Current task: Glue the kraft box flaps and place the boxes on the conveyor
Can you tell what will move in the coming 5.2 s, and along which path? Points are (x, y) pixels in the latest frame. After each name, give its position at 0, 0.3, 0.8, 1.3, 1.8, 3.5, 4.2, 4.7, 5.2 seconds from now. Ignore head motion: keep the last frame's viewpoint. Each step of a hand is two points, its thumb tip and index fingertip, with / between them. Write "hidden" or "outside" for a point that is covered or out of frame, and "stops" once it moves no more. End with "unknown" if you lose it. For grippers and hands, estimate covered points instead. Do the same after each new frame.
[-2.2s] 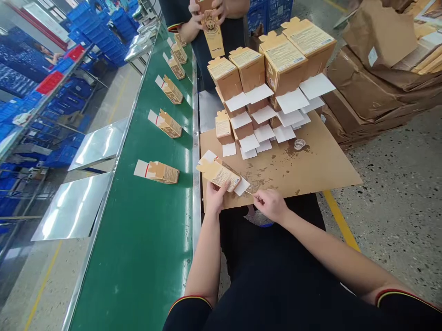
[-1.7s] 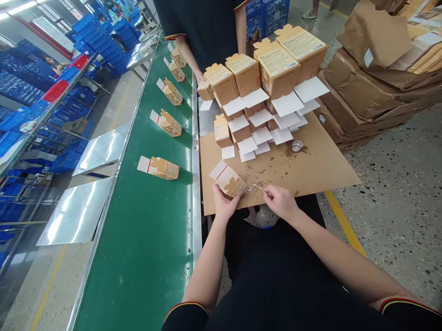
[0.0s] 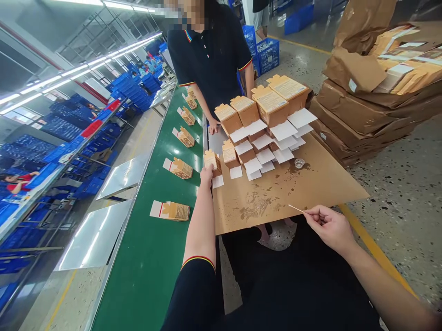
thin wooden glue stick: (296, 209) (300, 210) (257, 216) (269, 208) (284, 214) (261, 215) (273, 212) (287, 219) (279, 219)
small printed kraft box: (212, 163) (216, 186) (232, 192) (241, 194) (228, 202) (193, 155) stops
small printed kraft box: (230, 154) (230, 154) (230, 154) (230, 154) (230, 154) (236, 187) (238, 194) (245, 203) (206, 208)
left hand: (212, 161)/(209, 164) (218, 190)/(214, 184) (237, 199)/(226, 192) (246, 205)/(229, 198) (232, 206)/(213, 203) (228, 183)/(225, 187) (242, 199)/(232, 191) (252, 211)/(235, 201) (215, 207)/(198, 206)
right hand: (301, 212)/(305, 218) (304, 215)/(308, 221) (262, 218)/(264, 225) (276, 213)/(276, 219) (288, 217)/(292, 224) (266, 218)/(266, 225) (279, 217)/(279, 223) (290, 227)/(296, 235) (282, 224)/(288, 231)

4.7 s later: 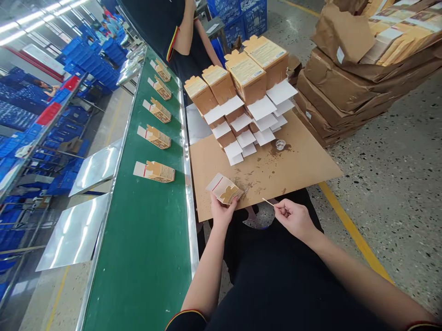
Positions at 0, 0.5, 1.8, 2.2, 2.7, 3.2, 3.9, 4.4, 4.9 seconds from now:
thin wooden glue stick: (269, 202) (261, 203) (286, 192) (285, 144) (267, 171) (241, 195) (260, 200) (263, 197) (278, 188)
small printed kraft box: (227, 190) (186, 199) (158, 134) stops
small printed kraft box: (201, 95) (201, 95) (193, 99) (188, 173) (207, 183) (212, 183) (222, 186) (153, 219) (149, 183)
left hand: (236, 197)/(220, 189) (199, 196)/(182, 197) (202, 118)/(194, 100) (185, 187)/(179, 181) (222, 192)/(212, 182) (227, 191)/(213, 184) (237, 195)/(218, 188) (173, 214)/(150, 223) (202, 141)/(181, 125)
right hand: (271, 210)/(277, 216) (264, 207)/(270, 213) (298, 191)/(294, 196) (290, 143)/(288, 149) (273, 172)/(271, 175) (246, 195)/(245, 201) (269, 202)/(267, 209) (271, 199)/(270, 205) (286, 192)/(284, 196)

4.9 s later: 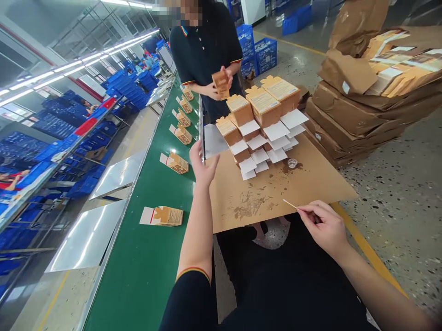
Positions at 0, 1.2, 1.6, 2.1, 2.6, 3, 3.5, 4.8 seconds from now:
thin wooden glue stick: (290, 204) (299, 162) (274, 207) (265, 214) (286, 213) (284, 213) (281, 207) (258, 215)
small printed kraft box: (229, 131) (233, 205) (232, 197) (237, 199) (247, 203) (240, 207) (171, 184) (171, 184)
small printed kraft box: hidden (220, 180) (220, 180) (220, 180) (220, 180) (220, 180) (220, 180) (229, 195)
left hand: (218, 155)/(201, 140) (232, 206)/(226, 200) (236, 202)/(217, 195) (243, 204)/(226, 197) (256, 210)/(237, 201) (248, 213)/(231, 206) (175, 239)/(144, 254) (234, 201)/(225, 196)
right hand: (299, 208)/(297, 213) (302, 163)/(303, 169) (283, 210)/(279, 213) (271, 216)/(268, 222) (295, 217)/(290, 221) (294, 218)/(290, 222) (291, 211)/(288, 216) (264, 215)/(260, 219)

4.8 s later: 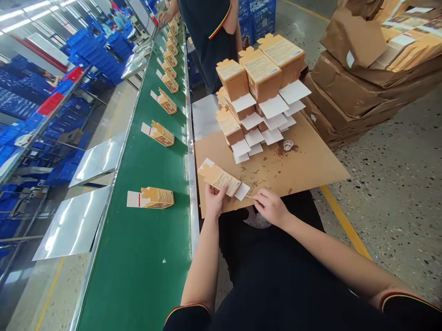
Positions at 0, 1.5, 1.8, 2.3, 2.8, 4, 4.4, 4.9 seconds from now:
thin wooden glue stick: (250, 198) (271, 192) (267, 191) (296, 185) (298, 161) (250, 195) (255, 191) (271, 186)
small printed kraft box: (221, 179) (159, 222) (160, 212) (167, 164) stops
small printed kraft box: (230, 126) (230, 126) (230, 126) (230, 126) (212, 144) (220, 176) (222, 178) (234, 185)
left hand: (226, 185)/(217, 180) (177, 216)/(156, 223) (178, 209)/(157, 214) (216, 162)/(201, 150) (224, 163)/(210, 149) (230, 185)/(220, 178) (234, 189)/(219, 180) (245, 196)/(228, 184)
right hand: (257, 198)/(252, 202) (279, 194)/(277, 198) (275, 193)/(274, 197) (303, 190)/(302, 193) (305, 163)/(301, 168) (256, 196)/(251, 199) (260, 193)/(256, 199) (279, 190)/(274, 193)

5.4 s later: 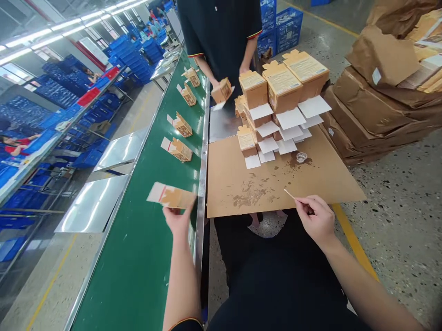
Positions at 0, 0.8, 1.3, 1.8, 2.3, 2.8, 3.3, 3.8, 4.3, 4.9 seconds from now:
thin wooden glue stick: (290, 195) (297, 194) (296, 199) (254, 205) (273, 199) (277, 203) (286, 198) (307, 162) (305, 156) (249, 201)
small printed kraft box: (176, 197) (184, 151) stops
small printed kraft box: (222, 91) (222, 91) (225, 170) (233, 177) (247, 186) (191, 193) (172, 190) stops
small printed kraft box: hidden (226, 55) (226, 55) (226, 55) (226, 55) (226, 55) (226, 55) (225, 148) (204, 180) (227, 179)
left hand: (196, 201)/(176, 201) (215, 150)/(211, 151) (227, 176)/(225, 169) (237, 187)/(227, 180) (249, 199)/(230, 188) (201, 198)/(176, 199) (170, 202)/(153, 205) (221, 153)/(216, 151) (214, 189)/(211, 177) (240, 188)/(229, 179)
right hand: (297, 200)/(293, 203) (305, 199)/(301, 202) (302, 206)/(298, 208) (258, 206)/(256, 214) (280, 204)/(276, 207) (284, 208)/(281, 212) (293, 203)/(289, 207) (311, 164)/(311, 172) (306, 157)/(308, 165) (252, 201)/(250, 208)

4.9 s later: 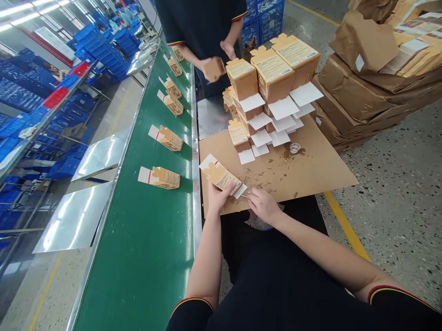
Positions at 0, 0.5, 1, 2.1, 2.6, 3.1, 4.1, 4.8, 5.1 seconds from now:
thin wooden glue stick: (245, 196) (267, 190) (271, 196) (291, 192) (283, 190) (255, 201) (274, 200) (307, 191) (292, 189)
small printed kraft box: (222, 177) (232, 181) (175, 200) (159, 191) stops
small printed kraft box: (213, 69) (213, 69) (213, 69) (220, 161) (224, 165) (228, 180) (205, 195) (163, 194) (163, 194)
left hand: (235, 184)/(223, 176) (242, 190)/(221, 181) (195, 196)/(168, 198) (226, 188)/(228, 184) (224, 167)/(223, 167) (235, 187)/(224, 183) (216, 197)/(196, 191) (188, 202)/(180, 201) (229, 168)/(227, 159)
right hand: (249, 196)/(247, 203) (274, 194)/(269, 196) (278, 200)/(275, 204) (299, 194)/(297, 197) (292, 192)/(288, 195) (257, 207)/(254, 214) (281, 205)/(276, 207) (311, 196)/(306, 197) (300, 194)/(295, 198)

